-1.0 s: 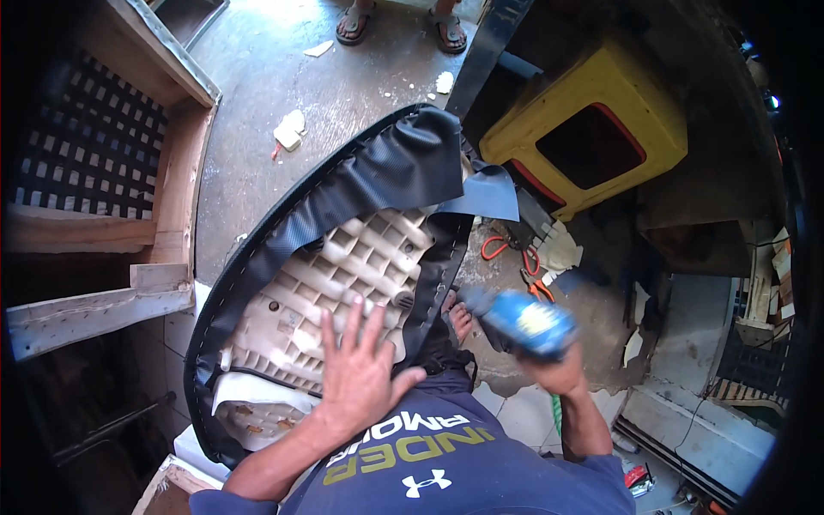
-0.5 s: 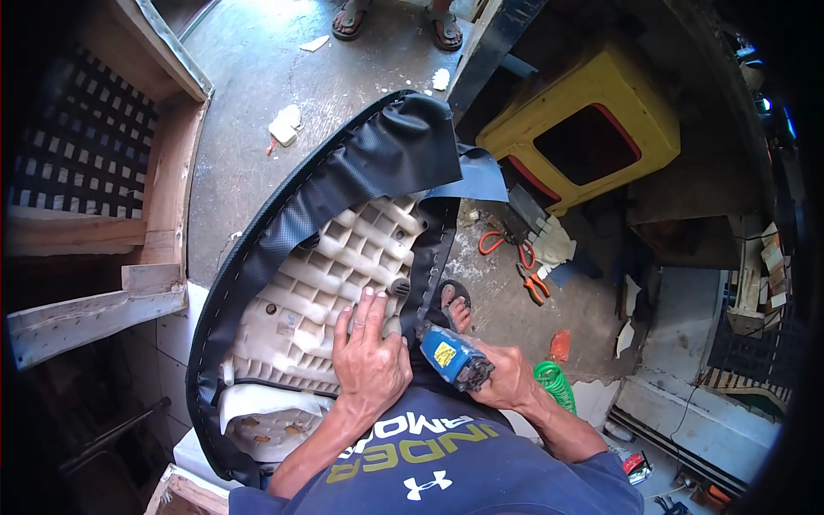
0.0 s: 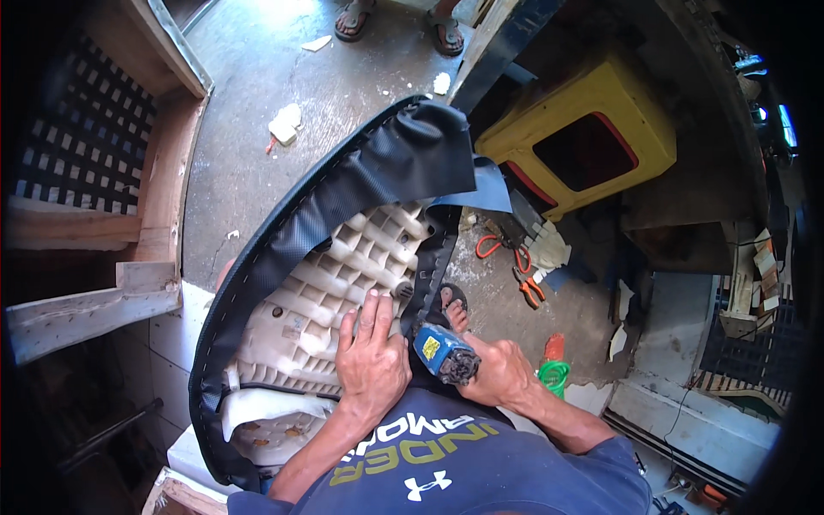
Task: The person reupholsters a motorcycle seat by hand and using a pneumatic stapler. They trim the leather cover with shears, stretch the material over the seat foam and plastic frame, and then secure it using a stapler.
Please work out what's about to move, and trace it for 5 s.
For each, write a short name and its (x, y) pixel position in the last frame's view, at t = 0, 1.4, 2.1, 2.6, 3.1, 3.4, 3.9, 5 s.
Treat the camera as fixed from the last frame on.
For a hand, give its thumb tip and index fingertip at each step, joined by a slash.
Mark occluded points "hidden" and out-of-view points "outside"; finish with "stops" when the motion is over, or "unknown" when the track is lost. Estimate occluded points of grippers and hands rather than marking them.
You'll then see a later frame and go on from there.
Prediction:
motorcycle seat with black leather cover: (332, 283) (330, 287) (335, 291) (354, 276) (402, 252) (470, 247) (469, 246) (347, 269)
blue pneumatic stapler: (443, 353) (426, 384) (487, 285) (521, 291) (524, 327) (524, 327) (510, 329) (527, 341)
orange-handled shears: (505, 242) (505, 242) (505, 242) (505, 242) (505, 242) (505, 242) (505, 242) (513, 275)
left hand: (402, 347)/(394, 344) (396, 350)/(389, 346) (413, 289)/(411, 272) (344, 323)/(344, 301) (492, 301)/(509, 268) (497, 222)/(526, 191) (515, 241)/(534, 212) (452, 248)/(454, 200)
right hand: (466, 373)/(460, 346) (452, 401)/(448, 377) (492, 305)/(493, 291) (505, 306)/(510, 296) (499, 300)/(503, 297) (495, 265)/(497, 257) (481, 344)/(495, 332) (493, 237)/(493, 228)

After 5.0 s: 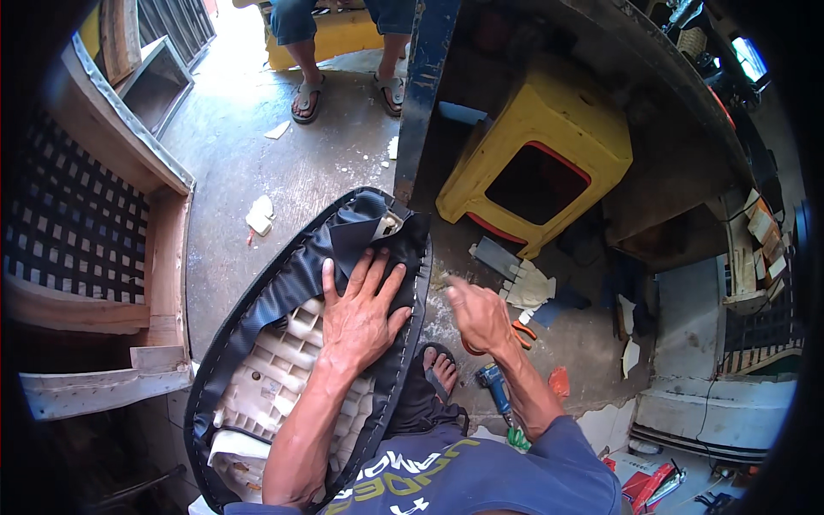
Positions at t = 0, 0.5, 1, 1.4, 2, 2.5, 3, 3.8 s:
blue pneumatic stapler: (494, 386) (494, 386) (494, 386) (494, 386) (494, 386) (499, 376) (481, 301) (446, 289)
orange-handled shears: (466, 328) (494, 286) (490, 291) (479, 292) (455, 317) (436, 305) stops
left hand: (406, 312)/(399, 269) (404, 311)/(395, 267) (400, 311)/(392, 266) (397, 309)/(389, 266) (400, 311)/(395, 270) (387, 309)/(382, 298) (404, 300)/(383, 288) (392, 305)/(379, 294)
right hand: (450, 293)/(453, 283) (433, 298)/(435, 288) (423, 297)/(434, 292) (414, 292)/(428, 294) (426, 278)/(427, 281) (490, 390)/(513, 366) (480, 324)/(481, 307) (466, 311)/(467, 292)

